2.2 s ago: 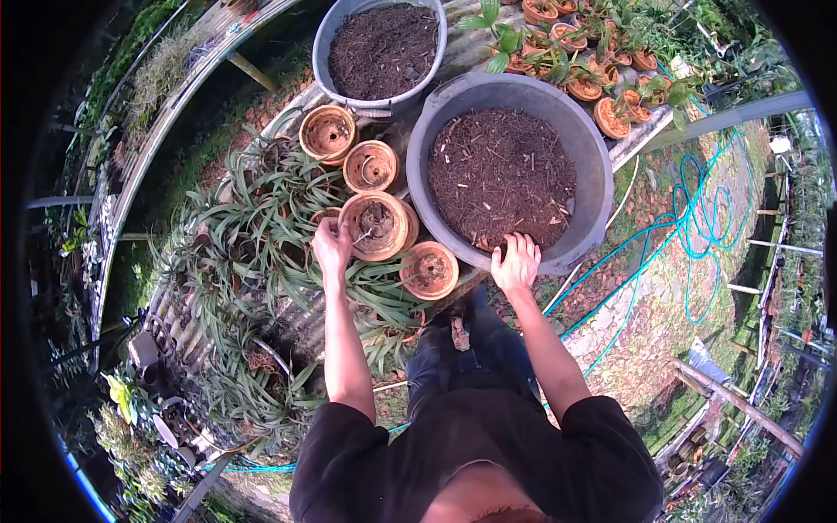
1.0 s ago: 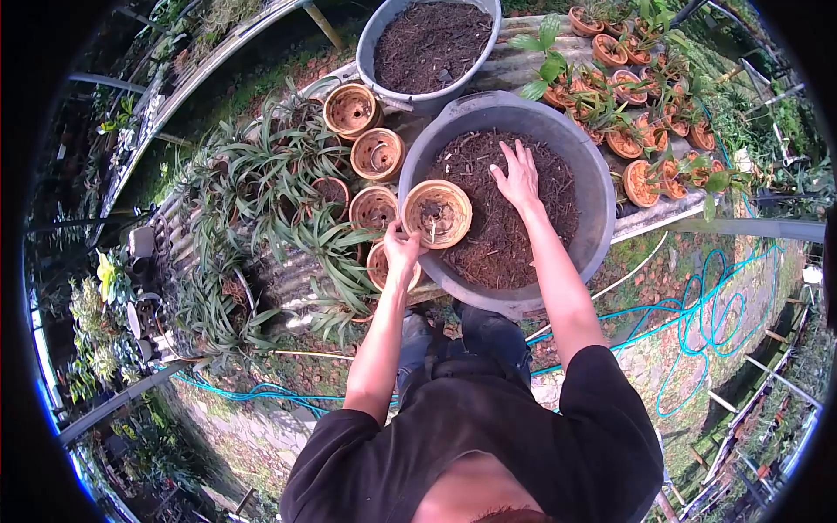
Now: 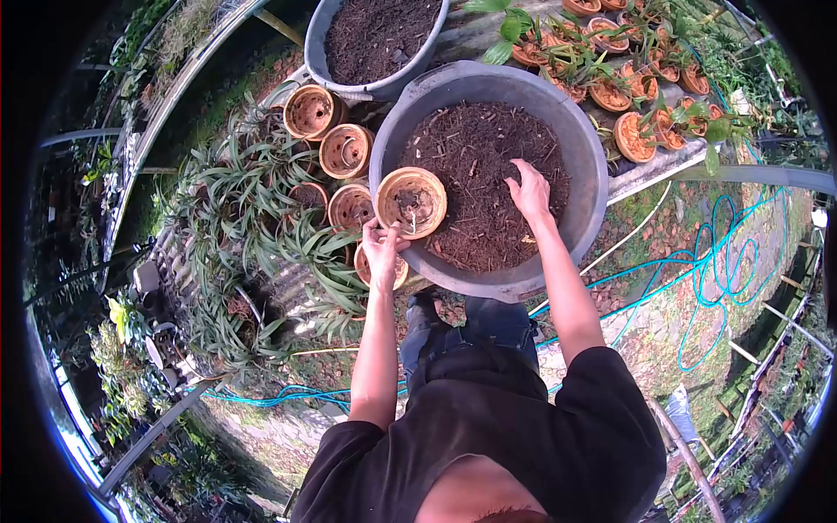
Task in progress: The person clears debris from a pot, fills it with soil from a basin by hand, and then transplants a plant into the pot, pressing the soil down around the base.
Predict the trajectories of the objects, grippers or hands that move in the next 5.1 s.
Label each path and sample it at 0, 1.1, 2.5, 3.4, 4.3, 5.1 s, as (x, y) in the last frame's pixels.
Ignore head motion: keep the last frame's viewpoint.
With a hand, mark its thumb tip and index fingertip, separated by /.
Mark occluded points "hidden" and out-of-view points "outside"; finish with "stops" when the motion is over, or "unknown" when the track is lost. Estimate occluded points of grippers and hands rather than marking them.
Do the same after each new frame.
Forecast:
terracotta pot: (411, 203) (389, 214) (391, 228) (407, 198) stops
left hand: (395, 223)/(384, 217) (375, 241)/(368, 234) (377, 251)/(368, 245) (397, 221)/(386, 217) (405, 219)/(404, 203) (412, 228)/(410, 215)
right hand: (511, 179)/(515, 160) (490, 192)/(491, 170) (473, 194)/(465, 174) (497, 212)/(508, 179) (510, 229)/(524, 199) (510, 169)/(515, 162)

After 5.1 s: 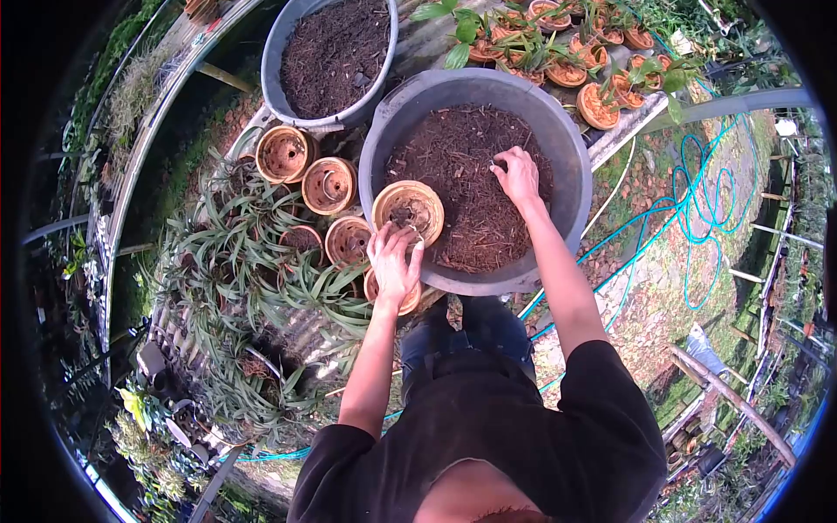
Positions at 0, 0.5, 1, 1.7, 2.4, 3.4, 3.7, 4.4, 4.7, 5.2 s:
left hand: (421, 245)/(415, 233) (430, 202)/(425, 195) (461, 178)/(463, 170) (463, 182)/(465, 174) (453, 168)/(450, 166) (499, 177)/(497, 176) (597, 225)/(596, 221) (404, 207)/(389, 217) (388, 232)/(369, 233) (397, 225)/(380, 211)
right hand: (497, 166)/(499, 158) (516, 171)/(518, 168) (591, 224)/(596, 219) (548, 245)/(556, 236) (532, 232)/(539, 224) (551, 238)/(552, 232) (561, 269)/(566, 262) (517, 224)/(531, 205) (491, 202)/(496, 187) (507, 191)/(511, 176)

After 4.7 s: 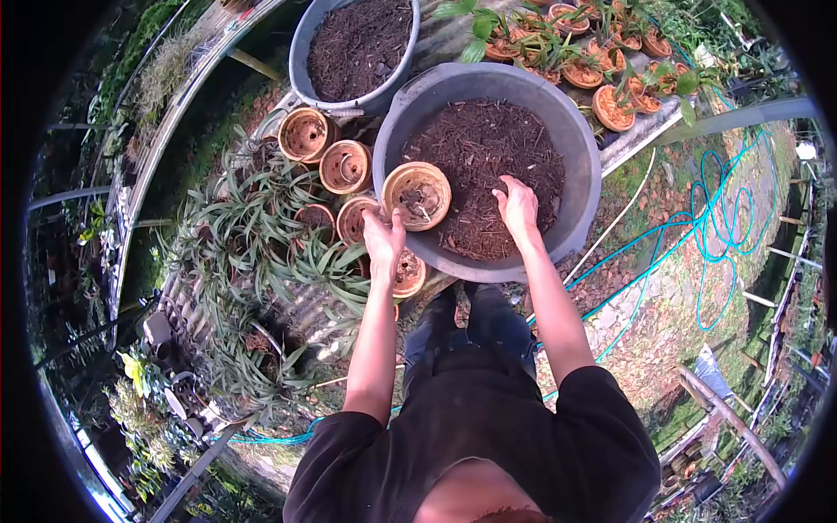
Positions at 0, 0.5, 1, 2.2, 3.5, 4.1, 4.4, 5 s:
terracotta pot: (416, 196) (425, 189) (443, 194) (437, 197) (422, 196) (421, 198) (430, 199) (457, 203)
left hand: (396, 211)/(378, 211) (404, 203)/(389, 190) (420, 214)/(402, 194) (418, 219)/(397, 200) (408, 221)/(390, 207) (408, 224)/(391, 212) (418, 226)/(396, 211) (442, 226)/(420, 207)
right hand: (498, 189)/(505, 175) (514, 177)/(519, 164) (443, 205)/(441, 190) (484, 190)/(479, 183) (527, 180)/(537, 155) (510, 218)/(507, 204) (524, 207)/(529, 196) (472, 213)/(466, 195)

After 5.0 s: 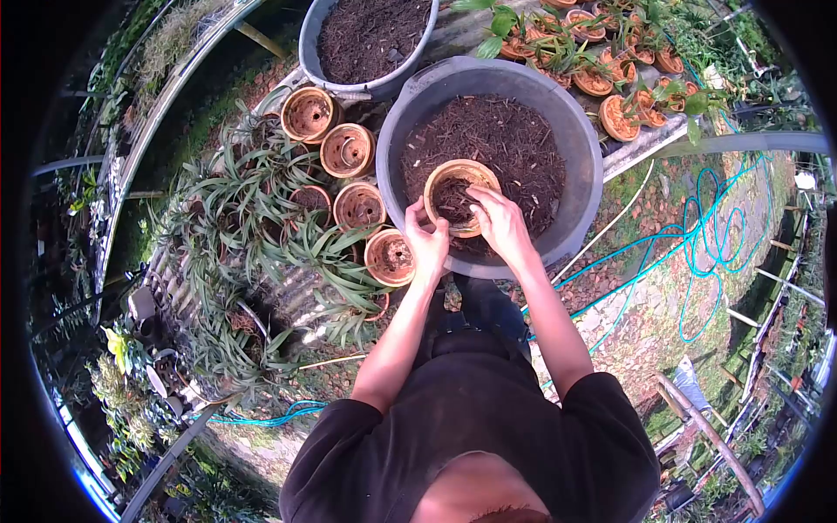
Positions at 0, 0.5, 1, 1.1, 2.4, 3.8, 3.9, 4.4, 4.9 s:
terracotta pot: (462, 197) (463, 202) (435, 185) (436, 184) (423, 196) stops
plant with long green leaves: hidden hidden hidden hidden hidden (228, 342) (228, 342) (226, 318) (196, 350)
left hand: (443, 219)/(423, 198) (441, 223)/(424, 197) (423, 209)/(406, 201) (425, 208)/(407, 200) (405, 216)/(387, 209) (291, 405)/(303, 409) (287, 408)/(283, 405) (256, 400)/(249, 392) (215, 368)/(199, 354)
right hand: (476, 209)/(472, 191) (463, 210)/(459, 195) (499, 198)/(505, 199) (490, 202)/(494, 201) (500, 210)/(506, 215) (300, 374)/(295, 365) (288, 369)/(286, 361) (233, 312)/(242, 303) (214, 344)/(216, 328)

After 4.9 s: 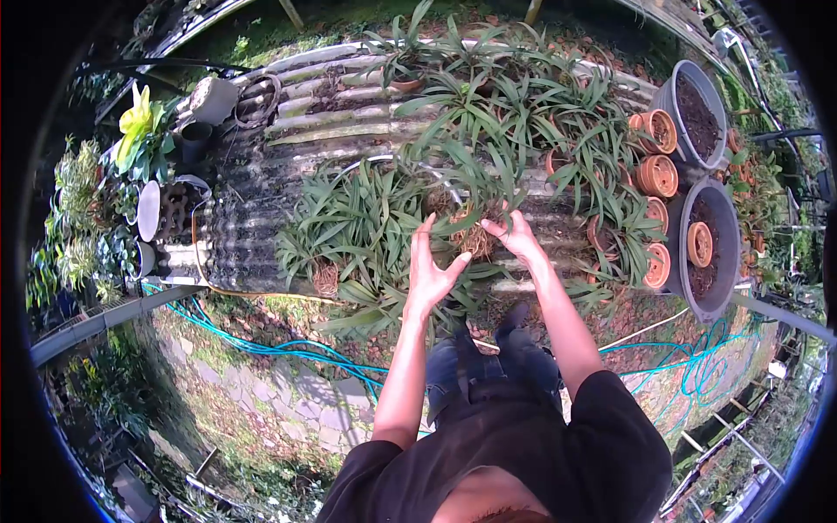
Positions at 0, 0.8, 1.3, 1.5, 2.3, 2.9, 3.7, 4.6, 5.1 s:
terracotta pot: (700, 245) (700, 245) (700, 245) (700, 245) (701, 245) (699, 247) (710, 250) stops
plant with long green leaves: (481, 209) (691, 354) (747, 290) (733, 250) (717, 248) (720, 243) (730, 250) stops
left hand: (468, 257)/(432, 216) (654, 348)/(673, 323) (726, 287)/(732, 275) (711, 248)/(714, 238) (696, 253)/(699, 241) (698, 245)/(699, 233) (712, 254)/(717, 241) (713, 253)/(717, 243) (721, 252)/(721, 246)
right hand: (482, 222)/(490, 204) (665, 346)/(670, 332) (730, 287)/(738, 277) (720, 262)/(725, 246) (704, 250)/(708, 234) (703, 265)/(705, 247) (701, 279)/(711, 268) (712, 285)/(720, 278) (712, 285)/(720, 278)

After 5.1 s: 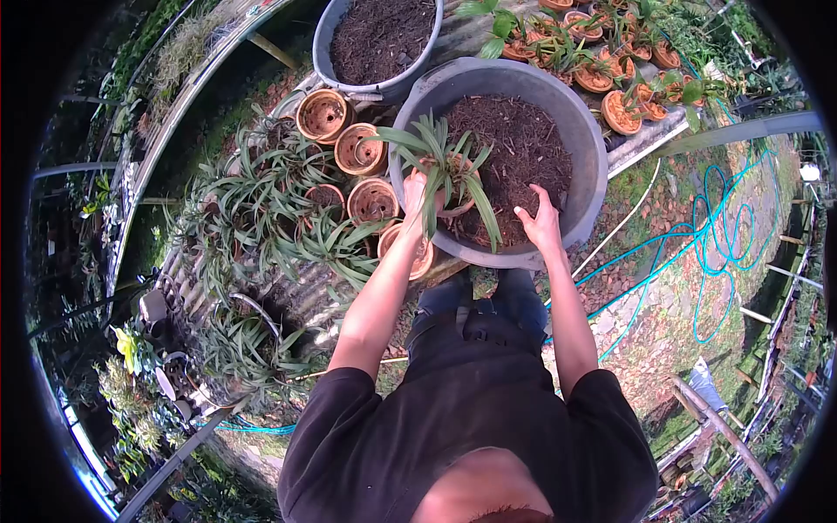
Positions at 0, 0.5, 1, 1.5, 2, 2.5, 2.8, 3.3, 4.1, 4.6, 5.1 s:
plant with long green leaves: (441, 167) (454, 173) (452, 193) (443, 185) (441, 184) (438, 185) (442, 173) (444, 172) (457, 168) stops
left hand: (451, 175)/(453, 164) (458, 199)/(445, 179) (447, 200)/(432, 180) (439, 201)/(434, 184) (442, 200)/(434, 186) (435, 199)/(430, 182) (441, 189)/(432, 168) (441, 190)/(432, 174) (457, 205)/(450, 183) (437, 181)/(425, 153) (449, 191)/(438, 179)
right hand: (517, 209)/(534, 185) (492, 188)/(510, 170) (460, 176)/(464, 155) (467, 176)/(468, 170) (496, 197)/(496, 180) (471, 183)/(464, 171) (472, 178)/(458, 167) (476, 196)/(466, 173) (452, 197)/(471, 164) (455, 186)/(466, 162) (504, 192)/(513, 179)

